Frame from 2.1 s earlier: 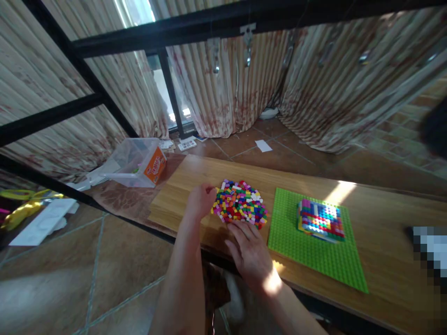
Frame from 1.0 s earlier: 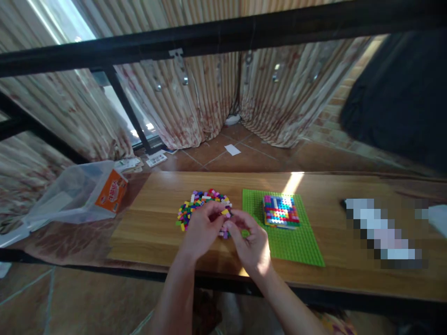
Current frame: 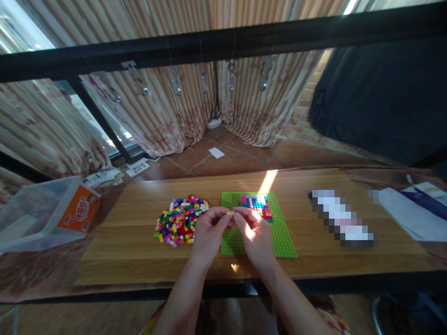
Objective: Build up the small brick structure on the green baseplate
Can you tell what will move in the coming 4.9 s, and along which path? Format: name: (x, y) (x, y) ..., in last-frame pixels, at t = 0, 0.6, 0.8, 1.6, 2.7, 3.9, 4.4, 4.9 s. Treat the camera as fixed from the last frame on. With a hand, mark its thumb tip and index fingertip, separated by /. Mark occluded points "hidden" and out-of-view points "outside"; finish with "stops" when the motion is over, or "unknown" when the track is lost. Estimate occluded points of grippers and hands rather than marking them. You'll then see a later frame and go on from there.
small yellow brick: (229, 213) (218, 213) (194, 206) (222, 216) hidden (248, 206) stops
left hand: (233, 215)/(233, 215) (220, 212)/(218, 210) (199, 207)/(196, 202) (226, 217)/(228, 214) (254, 234)/(246, 212) (250, 226)/(244, 205) stops
right hand: (235, 214)/(232, 211) (230, 220)/(227, 220) (223, 228)/(218, 231) (228, 219)/(223, 213) (267, 202)/(265, 202) (254, 208)/(249, 209) stops

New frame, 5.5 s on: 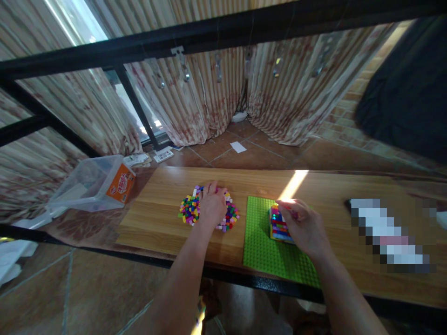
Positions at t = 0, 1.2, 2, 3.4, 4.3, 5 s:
small yellow brick: hidden (268, 205) hidden (279, 206) hidden hidden
left hand: (223, 197)/(226, 191) (268, 207)/(267, 207) (247, 200)/(248, 203) (272, 221)/(273, 208) (272, 223)/(276, 209) (272, 224)/(274, 206)
right hand: (280, 207)/(276, 206) (273, 208)/(267, 204) (296, 207)/(289, 206) (282, 204)/(280, 206) (280, 204)/(278, 209) (279, 206)/(279, 212)

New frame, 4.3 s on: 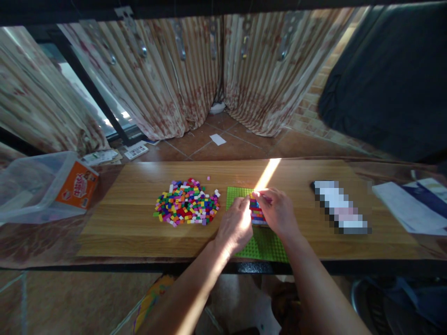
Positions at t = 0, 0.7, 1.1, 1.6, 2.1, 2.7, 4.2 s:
small yellow brick: hidden hidden hidden hidden hidden (219, 195) (259, 188)
left hand: (249, 212)/(253, 198) (249, 213)/(251, 195) (248, 213)/(251, 200) (213, 214)/(211, 211) (214, 210)/(215, 210) (218, 200)/(221, 194) (231, 199)/(233, 199)
right hand: (256, 192)/(254, 198) (255, 195)/(256, 200) (255, 195)/(256, 199) (264, 190)/(262, 197) (265, 191)/(262, 197) (251, 198)/(248, 201) (262, 194)/(258, 186)

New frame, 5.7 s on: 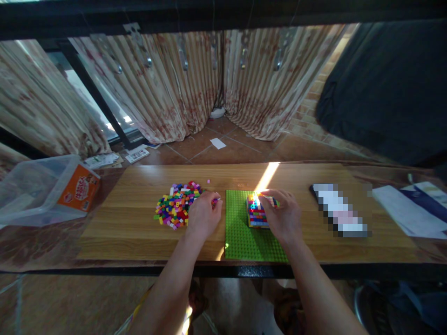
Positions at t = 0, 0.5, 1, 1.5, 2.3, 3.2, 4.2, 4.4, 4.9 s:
left hand: (220, 201)/(222, 200) (243, 214)/(245, 199) (248, 217)/(249, 200) (247, 217)/(249, 200) (245, 218)/(250, 199) (189, 191)/(194, 183) (224, 201)/(228, 203) (244, 209)/(250, 210) (249, 205)/(253, 208)
right hand: (263, 197)/(260, 197) (258, 199)/(256, 197) (260, 199)/(257, 200) (257, 198)/(253, 197) (263, 195)/(257, 192) (254, 202)/(253, 196) (258, 200)/(254, 194) (252, 206)/(244, 200) (252, 209)/(247, 206)

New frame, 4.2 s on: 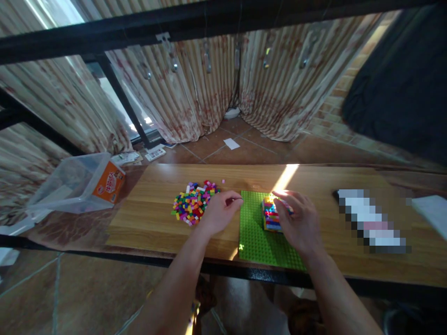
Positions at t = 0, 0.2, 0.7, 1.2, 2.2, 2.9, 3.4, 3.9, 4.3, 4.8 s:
left hand: (241, 201)/(244, 203) (261, 210)/(267, 212) (267, 207)/(271, 209) (260, 208)/(262, 211) (255, 210)/(258, 211) (228, 209)/(234, 209) (234, 210)/(235, 210) (255, 208)/(259, 207) (263, 210)/(260, 209) (262, 210)/(268, 203)
right hand: (276, 202)/(272, 196) (270, 208)/(262, 202) (270, 210)/(265, 207) (283, 200)/(278, 200) (280, 200)/(275, 202) (279, 202)/(277, 200) (280, 202)/(277, 200) (266, 207)/(261, 201) (264, 207)/(263, 204) (288, 199)/(286, 191)

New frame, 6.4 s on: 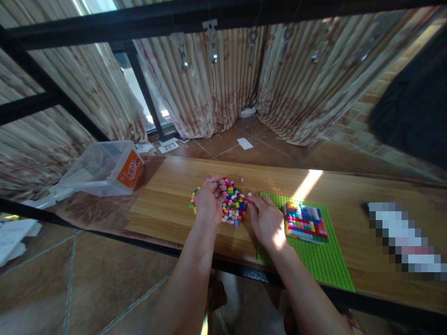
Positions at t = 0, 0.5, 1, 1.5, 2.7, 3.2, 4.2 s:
small dark green brick: (218, 185) (216, 190) (202, 187) (188, 186) (190, 192) (191, 193) hidden
left hand: (218, 184)/(218, 178) (210, 179)/(219, 180) (198, 178)/(204, 177) (187, 177)/(190, 177) (190, 182)/(190, 180) (192, 182)/(191, 181) (217, 182)/(218, 187)
right hand: (251, 204)/(246, 199) (248, 206)/(243, 204) (248, 193)/(245, 193) (238, 190)/(233, 190) (218, 187)/(219, 190) (218, 190)/(218, 192) (214, 181)/(216, 182)

